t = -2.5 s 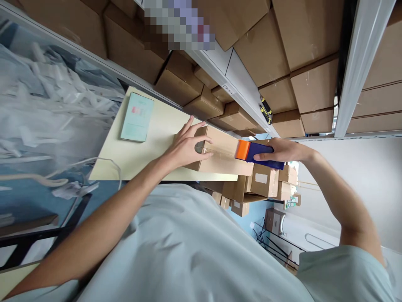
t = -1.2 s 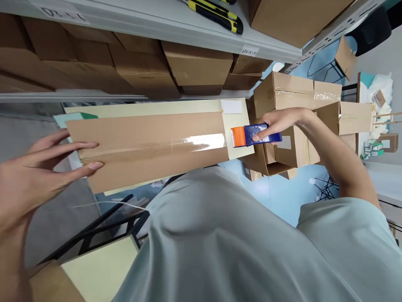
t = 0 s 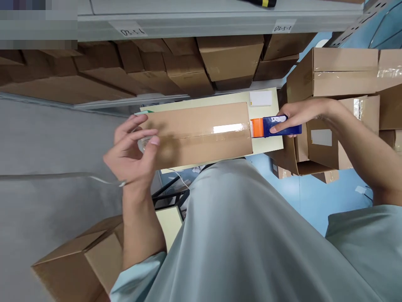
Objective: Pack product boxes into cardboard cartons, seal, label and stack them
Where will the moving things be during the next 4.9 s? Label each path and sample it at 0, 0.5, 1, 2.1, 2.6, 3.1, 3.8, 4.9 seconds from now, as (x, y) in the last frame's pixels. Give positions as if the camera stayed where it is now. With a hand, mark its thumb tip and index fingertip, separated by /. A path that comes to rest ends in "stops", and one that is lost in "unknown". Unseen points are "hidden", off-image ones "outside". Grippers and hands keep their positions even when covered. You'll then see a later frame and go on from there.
long brown cardboard carton: (198, 134) (198, 134) (192, 133) (192, 133) (155, 143) stops
orange and blue tape dispenser: (275, 127) (282, 127) (285, 126) (272, 131) (252, 58) outside outside hidden
left hand: (165, 137)/(160, 135) (215, 146)/(212, 146) (252, 133)/(244, 109) (249, 130)/(243, 108) (229, 100)/(236, 91) outside (38, 107)/(98, 91) (162, 168)/(161, 153)
right hand: (270, 136)/(286, 133) (270, 137)/(285, 133) (270, 134)/(281, 133) (264, 136)/(270, 133) (267, 87)/(277, 73) outside outside (190, 156)/(176, 143)

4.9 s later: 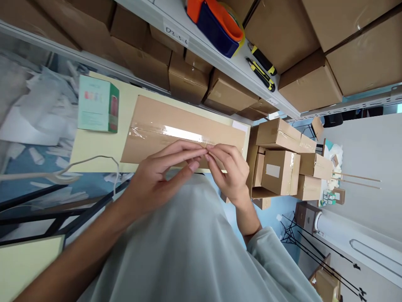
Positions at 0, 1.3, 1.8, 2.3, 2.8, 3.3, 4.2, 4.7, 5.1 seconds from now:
left hand: (198, 163)/(213, 151) (197, 157)/(201, 145) (182, 156)/(187, 143) (183, 155)/(187, 144) (195, 156)/(198, 146) (203, 158)/(206, 150) (206, 160)/(207, 151) (199, 157)/(201, 150) unknown
right hand: (202, 160)/(198, 146) (221, 144)/(217, 146) (226, 135)/(226, 137) (234, 145)/(232, 144) (234, 160)/(232, 160) (242, 163)/(240, 164) (240, 161)/(241, 162) (242, 161)/(243, 161) (249, 159)/(247, 158)

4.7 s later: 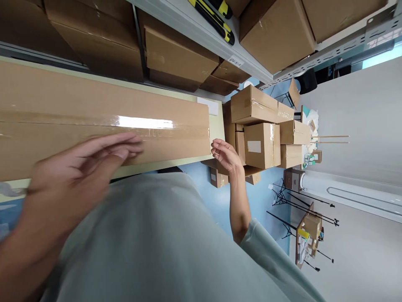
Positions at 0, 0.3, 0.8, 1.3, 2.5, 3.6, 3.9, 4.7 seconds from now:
long brown cardboard carton: (107, 122) (107, 122) (125, 126) (94, 94) (120, 123) (127, 122) (120, 122) (126, 139)
right hand: (211, 143)/(213, 143) (218, 139)/(218, 138) (204, 122)/(197, 126) (185, 141)/(193, 132) (186, 125)/(175, 128) unknown

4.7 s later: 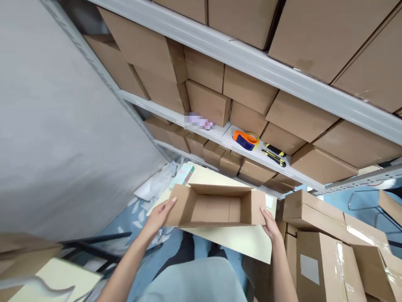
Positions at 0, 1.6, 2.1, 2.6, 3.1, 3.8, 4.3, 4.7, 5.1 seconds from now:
long brown cardboard carton: (217, 206) outside outside hidden hidden hidden outside hidden hidden
handful of crumpled white paper: hidden hidden hidden hidden hidden outside (55, 274) (80, 267) outside
right hand: (261, 207)/(256, 208) outside outside outside outside outside outside outside outside

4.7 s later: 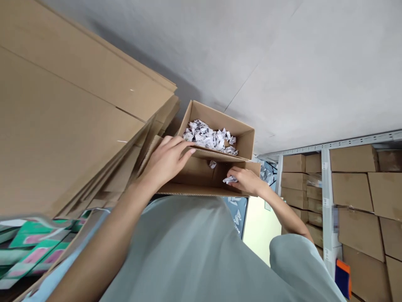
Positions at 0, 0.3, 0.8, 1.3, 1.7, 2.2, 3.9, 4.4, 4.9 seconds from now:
long brown cardboard carton: (200, 172) (199, 174) (199, 175) (200, 178) (203, 176) (203, 176) (201, 188) (220, 238) (247, 266)
handful of crumpled white paper: (229, 179) (215, 173) (217, 170) stops
right hand: (229, 182)/(228, 179) (219, 179)/(216, 175) (218, 135)/(216, 130) unknown

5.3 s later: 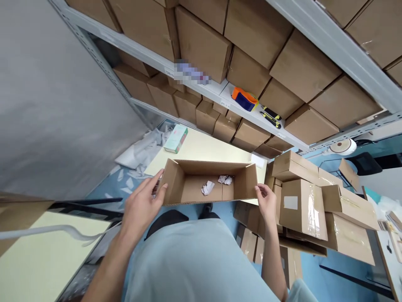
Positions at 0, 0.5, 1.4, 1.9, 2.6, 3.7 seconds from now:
long brown cardboard carton: (209, 182) (218, 162) (206, 159) (209, 161) stops
mint green product box: (176, 138) (176, 138) (175, 138) (187, 142) (214, 150) (221, 158)
left hand: (165, 185)/(168, 171) (178, 148)/(181, 142) (175, 144)/(165, 137) unknown
right hand: (256, 186)/(255, 187) (252, 168)/(253, 171) (203, 134)/(206, 137) (183, 117)/(178, 115) (236, 155)/(236, 136) (238, 161)/(240, 165)

